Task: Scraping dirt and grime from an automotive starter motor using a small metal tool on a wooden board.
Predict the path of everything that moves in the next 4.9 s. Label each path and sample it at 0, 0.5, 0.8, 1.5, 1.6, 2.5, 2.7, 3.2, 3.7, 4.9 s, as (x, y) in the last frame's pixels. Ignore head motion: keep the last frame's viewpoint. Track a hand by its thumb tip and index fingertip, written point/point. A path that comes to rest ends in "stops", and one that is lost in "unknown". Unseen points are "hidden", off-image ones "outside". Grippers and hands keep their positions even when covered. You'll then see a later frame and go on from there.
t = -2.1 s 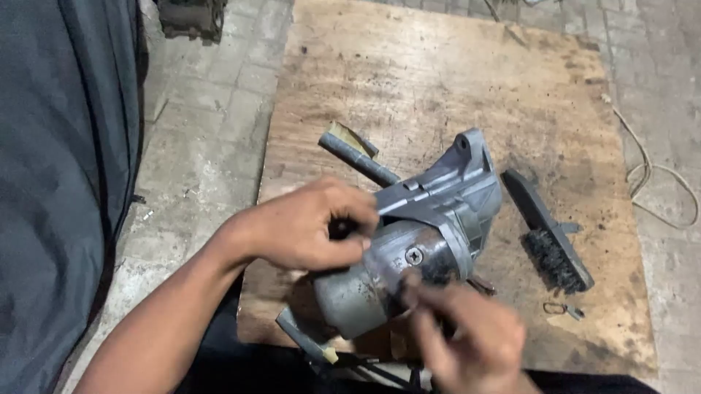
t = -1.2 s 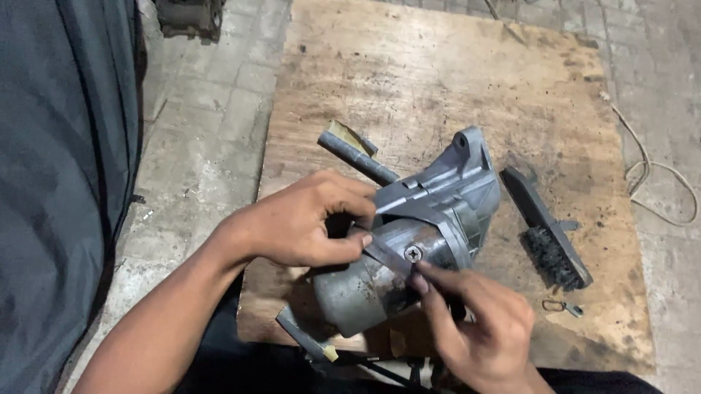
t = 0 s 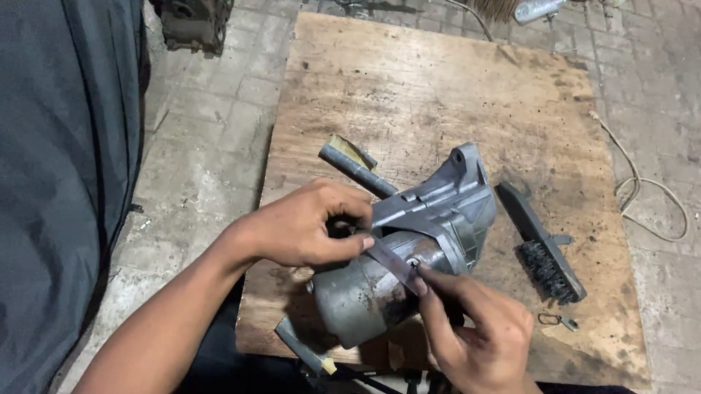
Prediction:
flat metal scraper blade: (410, 276) (387, 294) (392, 289) (401, 276) (398, 288) (400, 288) (411, 276) (419, 270) (419, 267) (414, 277)
left hand: (360, 244)/(359, 240) (346, 259)/(333, 258) (352, 254)/(341, 254) (354, 250)/(342, 252) (354, 256)/(349, 257) (357, 256)/(354, 255) (365, 251)/(359, 251) (370, 247)/(369, 245) (372, 243)/(364, 242) (367, 248)/(364, 250)
right hand: (423, 293)/(422, 275) (399, 317)/(395, 307) (406, 307)/(405, 295) (417, 297)/(415, 277) (412, 304)/(409, 297) (415, 306)/(411, 291) (426, 295)/(423, 282) (434, 289)/(433, 265) (435, 284)/(432, 264) (428, 295)/(424, 279)

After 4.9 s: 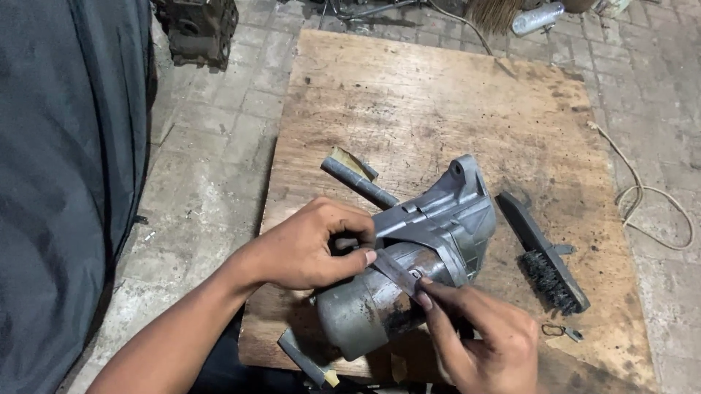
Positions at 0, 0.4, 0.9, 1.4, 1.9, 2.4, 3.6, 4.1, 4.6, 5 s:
flat metal scraper blade: (412, 286) (413, 299) (436, 290) (430, 283) (413, 297) (401, 306) (386, 320) (393, 321) (430, 292) (412, 307)
left hand: (366, 258)/(363, 260) (381, 272)/(373, 274) (373, 272)/(388, 243) (363, 286)/(395, 250) (362, 289)/(393, 248) (358, 287)/(392, 246) stops
right hand: (426, 304)/(422, 288) (415, 319)/(417, 284) (446, 310)/(444, 259) (433, 303)/(428, 267) (421, 321)/(418, 279) (409, 330)/(401, 295) (397, 348)/(391, 313) (403, 352)/(397, 311) (438, 314)/(434, 280) (423, 336)/(415, 301)

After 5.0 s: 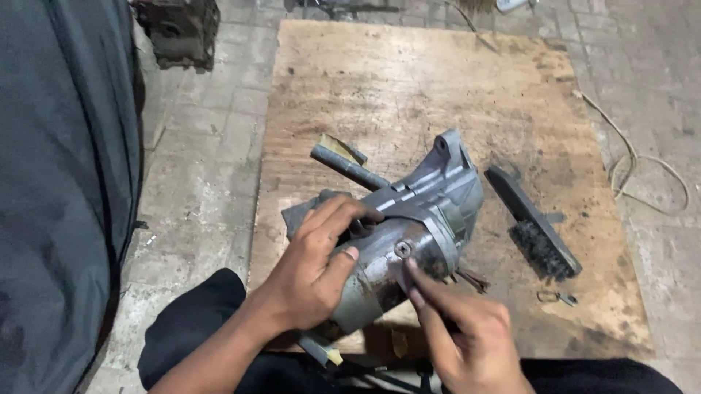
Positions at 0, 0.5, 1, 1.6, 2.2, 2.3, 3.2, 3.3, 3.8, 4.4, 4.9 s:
flat metal scraper blade: (407, 280) (421, 275) (420, 281) (428, 247) (422, 260) (426, 259) (416, 264) (422, 258) (402, 274) (401, 271) (416, 256)
left hand: (350, 260)/(380, 220) (351, 260)/(380, 221) (350, 261)/(379, 222) (399, 231)/(402, 231) (392, 240)/(394, 229) (398, 238)/(400, 229) (379, 246)/(383, 233) (386, 245)/(389, 226) (363, 255)/(368, 250) (364, 252)/(373, 243) (380, 242)/(383, 229)
right hand: (420, 307)/(411, 274) (440, 304)/(426, 265) (434, 311)/(420, 268) (435, 264)/(436, 233) (438, 282)/(433, 260) (442, 284)/(438, 259) (436, 282)/(430, 260) (439, 277)/(435, 255) (419, 302)/(410, 273) (416, 297)/(410, 270) (433, 280)/(426, 252)

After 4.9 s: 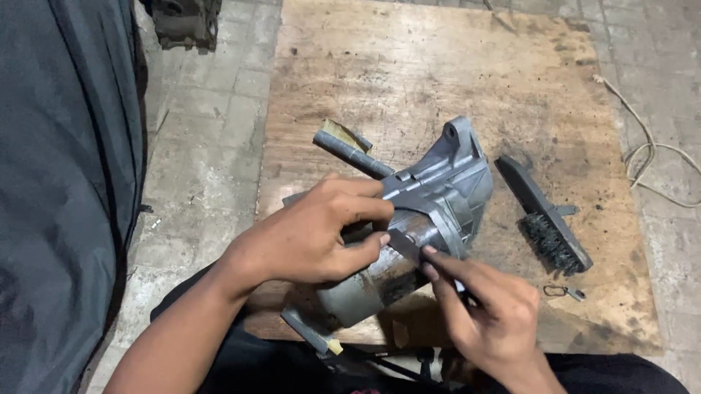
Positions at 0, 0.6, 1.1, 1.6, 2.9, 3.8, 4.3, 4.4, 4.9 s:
flat metal scraper blade: (418, 257) (428, 251) (429, 257) (421, 267) (423, 264) (437, 257) (426, 255) (426, 255) (422, 250)
left hand: (380, 243)/(384, 229) (370, 238)/(371, 229) (361, 205)/(367, 185) (365, 208)/(370, 184) (351, 229)/(379, 200) (354, 229)/(379, 201) (400, 232)/(393, 225) (399, 232)/(390, 228) (395, 239)/(393, 221)
right hand: (435, 282)/(429, 252) (441, 270)/(437, 251) (438, 277)/(435, 256) (432, 288)/(428, 261) (435, 284)/(434, 258) (448, 271)/(446, 250) (437, 274)/(434, 251) (437, 272)/(433, 251) (435, 268)/(432, 248)

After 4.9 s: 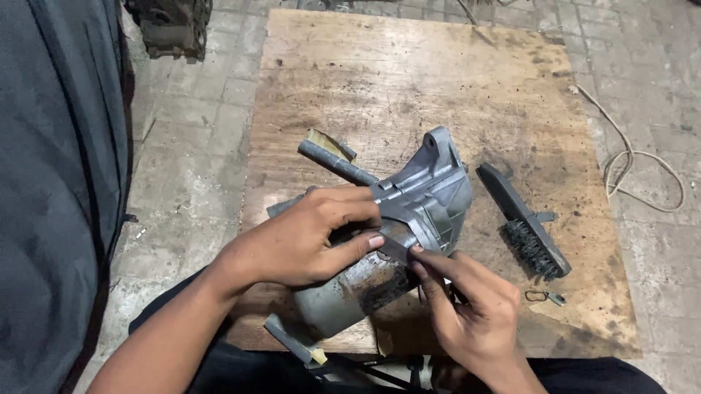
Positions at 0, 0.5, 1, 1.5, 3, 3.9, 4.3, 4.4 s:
left hand: (377, 244)/(376, 227) (374, 242)/(368, 237) (374, 246)/(366, 241) (359, 253)/(359, 242) (356, 257)/(347, 255) (358, 258)/(360, 249) (359, 257)/(359, 250) (360, 249)/(357, 246)
right hand: (418, 272)/(415, 252) (421, 270)/(417, 250) (422, 272)/(419, 251) (418, 255)/(417, 235) (410, 262)/(408, 255) (414, 261)/(411, 253) (418, 265)/(412, 253) (417, 260)/(412, 247)

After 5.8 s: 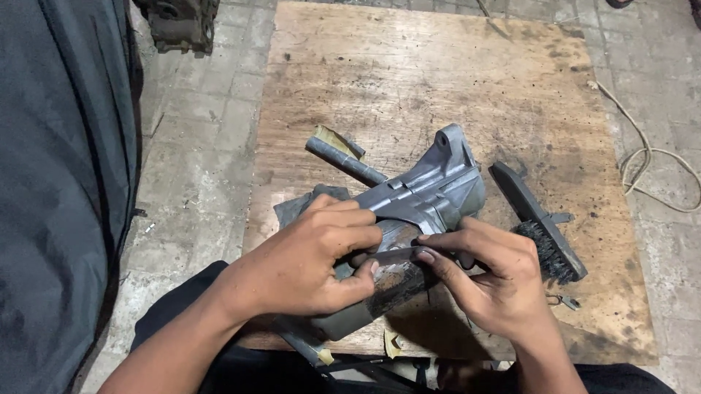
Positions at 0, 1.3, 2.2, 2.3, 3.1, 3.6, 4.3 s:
flat metal scraper blade: (405, 256) (423, 273) (426, 275) (416, 287) (418, 287) (427, 277) (427, 274)
left hand: (370, 273)/(377, 257) (401, 256)/(406, 247) (365, 247)/(389, 225) stops
right hand: (425, 258)/(423, 244) (426, 298)/(421, 242) (437, 303)/(432, 276) (437, 312)/(425, 284) (435, 316)/(422, 289) (443, 306)/(432, 276) (445, 305)/(436, 278)

